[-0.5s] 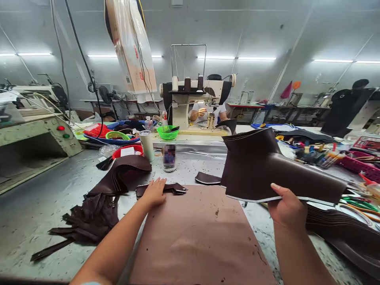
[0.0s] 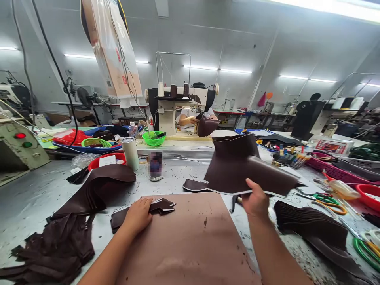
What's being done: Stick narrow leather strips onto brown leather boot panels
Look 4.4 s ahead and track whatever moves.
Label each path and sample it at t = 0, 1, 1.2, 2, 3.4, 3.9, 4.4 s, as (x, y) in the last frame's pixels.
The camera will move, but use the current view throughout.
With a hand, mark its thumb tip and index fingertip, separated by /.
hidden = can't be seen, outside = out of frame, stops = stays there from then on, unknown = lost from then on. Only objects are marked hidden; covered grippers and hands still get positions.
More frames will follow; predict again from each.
stack of white-edged boot panels: (242, 168) (214, 180) (213, 181) (207, 192) (200, 200) (208, 188) (218, 182)
bundle of narrow white-edged leather strips: (142, 212) (164, 238) (176, 250) (189, 275) (182, 283) (166, 227) (177, 225)
left hand: (146, 213)/(153, 200) (165, 248)/(177, 232) (177, 262)/(190, 243) outside/(203, 266) outside/(168, 273) (141, 241)/(150, 234) unknown
right hand: (244, 178)/(245, 173) (198, 198)/(196, 193) (200, 194)/(200, 193) (185, 217)/(181, 216) (201, 199)/(195, 193) (209, 173)/(204, 166) (223, 170)/(219, 167)

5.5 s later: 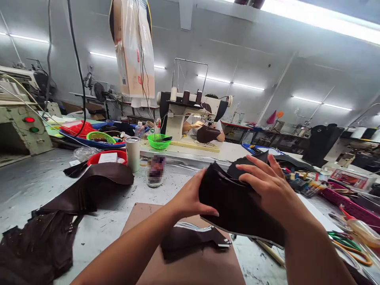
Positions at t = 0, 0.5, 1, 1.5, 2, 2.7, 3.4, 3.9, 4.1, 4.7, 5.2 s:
stack of white-edged boot panels: (240, 202) (170, 219) (82, 236) (124, 176) (110, 209) (116, 210) stops
bundle of narrow white-edged leather strips: (193, 240) (193, 240) (190, 237) (206, 246) (204, 237) (212, 224) (218, 232) stops
left hand: (210, 215)/(201, 172) (121, 206)/(119, 182) (33, 272)/(19, 264) (107, 175)/(98, 158) (89, 233)/(64, 224) (118, 258)/(130, 247) outside outside outside outside outside
right hand: (248, 183)/(240, 184) (158, 198)/(149, 204) (170, 256)/(164, 230) (194, 262)/(188, 240) (193, 247)/(187, 232) (201, 229)/(195, 219) outside outside outside outside outside

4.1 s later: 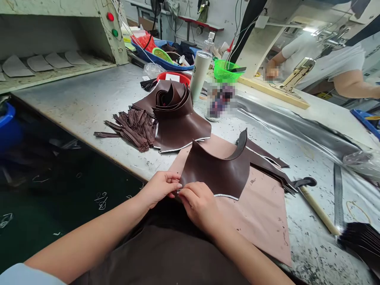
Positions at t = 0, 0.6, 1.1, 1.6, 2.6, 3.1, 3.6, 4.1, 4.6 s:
single brown leather boot panel: (217, 169) (215, 169) (217, 169) (217, 169) (215, 155) (215, 155) (218, 160) (222, 165) (221, 165)
curved brown leather piece: hidden hidden hidden hidden hidden hidden (370, 278) (225, 220) (217, 216)
right hand: (182, 192)/(180, 197) (182, 192)/(179, 195) (186, 195)/(182, 198) (183, 194)/(180, 197) (308, 235)/(308, 234) outside/(365, 224) (344, 219)/(335, 217) (195, 189)/(197, 195) (193, 187)/(196, 193)

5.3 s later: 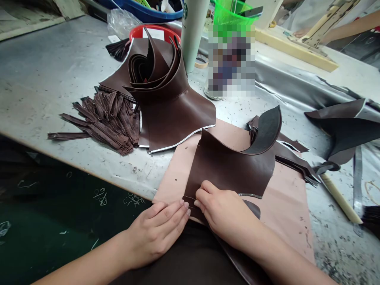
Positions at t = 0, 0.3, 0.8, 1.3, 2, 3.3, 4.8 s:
single brown leather boot panel: (235, 166) (234, 165) (233, 167) (229, 167) (228, 166) (221, 161) (228, 123)
curved brown leather piece: (236, 245) (238, 245) (236, 237) (239, 232) (241, 218) (244, 212) (254, 164)
left hand: (177, 227)/(191, 215) (177, 226)/(192, 214) (179, 222)/(192, 211) (184, 221)/(199, 209) (201, 215)/(214, 212) (226, 201)/(231, 201) (234, 177)/(250, 164)
right hand: (200, 200)/(203, 207) (199, 200)/(203, 208) (220, 204)/(226, 216) (223, 198)/(227, 207) (253, 195)/(254, 201) (266, 187)/(265, 193) (283, 141)/(280, 137)

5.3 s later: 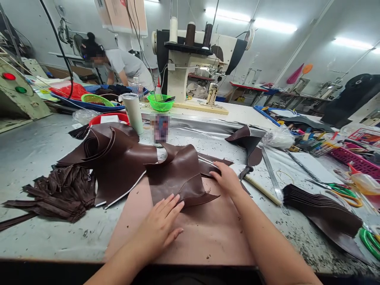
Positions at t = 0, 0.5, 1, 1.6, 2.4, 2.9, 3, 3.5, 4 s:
curved brown leather piece: (191, 192) (186, 199) (186, 199) (186, 199) (186, 199) (186, 199) (186, 199) (186, 199) (184, 196)
single narrow white-edged leather strip: hidden (223, 168) (215, 247) (218, 248) (217, 248) (194, 243) (193, 240) (189, 248) (180, 246)
left hand: (178, 226)/(184, 204) (173, 245)/(181, 221) (183, 239)/(178, 245) (174, 241)/(178, 248) (174, 241)/(178, 251) (161, 241)/(161, 245) (156, 237)/(156, 241) (146, 231)/(147, 240) (143, 267)/(162, 255)
right hand: (213, 171)/(212, 165) (220, 174)/(220, 160) (190, 260)/(185, 246) (178, 236)/(176, 240) (178, 235)/(176, 244) (221, 216)/(217, 222) (237, 220)/(233, 226) (226, 248)/(220, 245) (180, 200)/(184, 203)

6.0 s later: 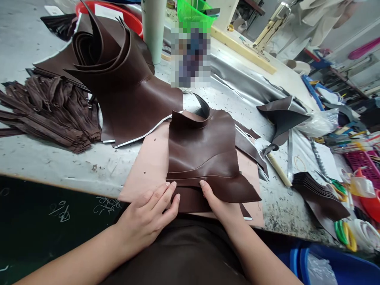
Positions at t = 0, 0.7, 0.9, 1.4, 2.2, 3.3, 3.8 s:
single brown leather boot panel: (201, 142) (203, 143) (204, 143) (209, 143) (212, 141) (213, 135) (289, 30)
curved brown leather piece: (214, 176) (213, 174) (212, 173) (215, 174) (213, 169) (217, 168) (288, 56)
single narrow white-edged leather strip: (196, 201) (207, 201) (211, 202) (214, 200) (223, 197) (221, 195) (275, 69)
left hand: (169, 211)/(179, 198) (185, 209)/(194, 183) (191, 213)/(201, 182) (194, 210)/(207, 185) (212, 216)/(224, 191) (221, 229)/(244, 205) unknown

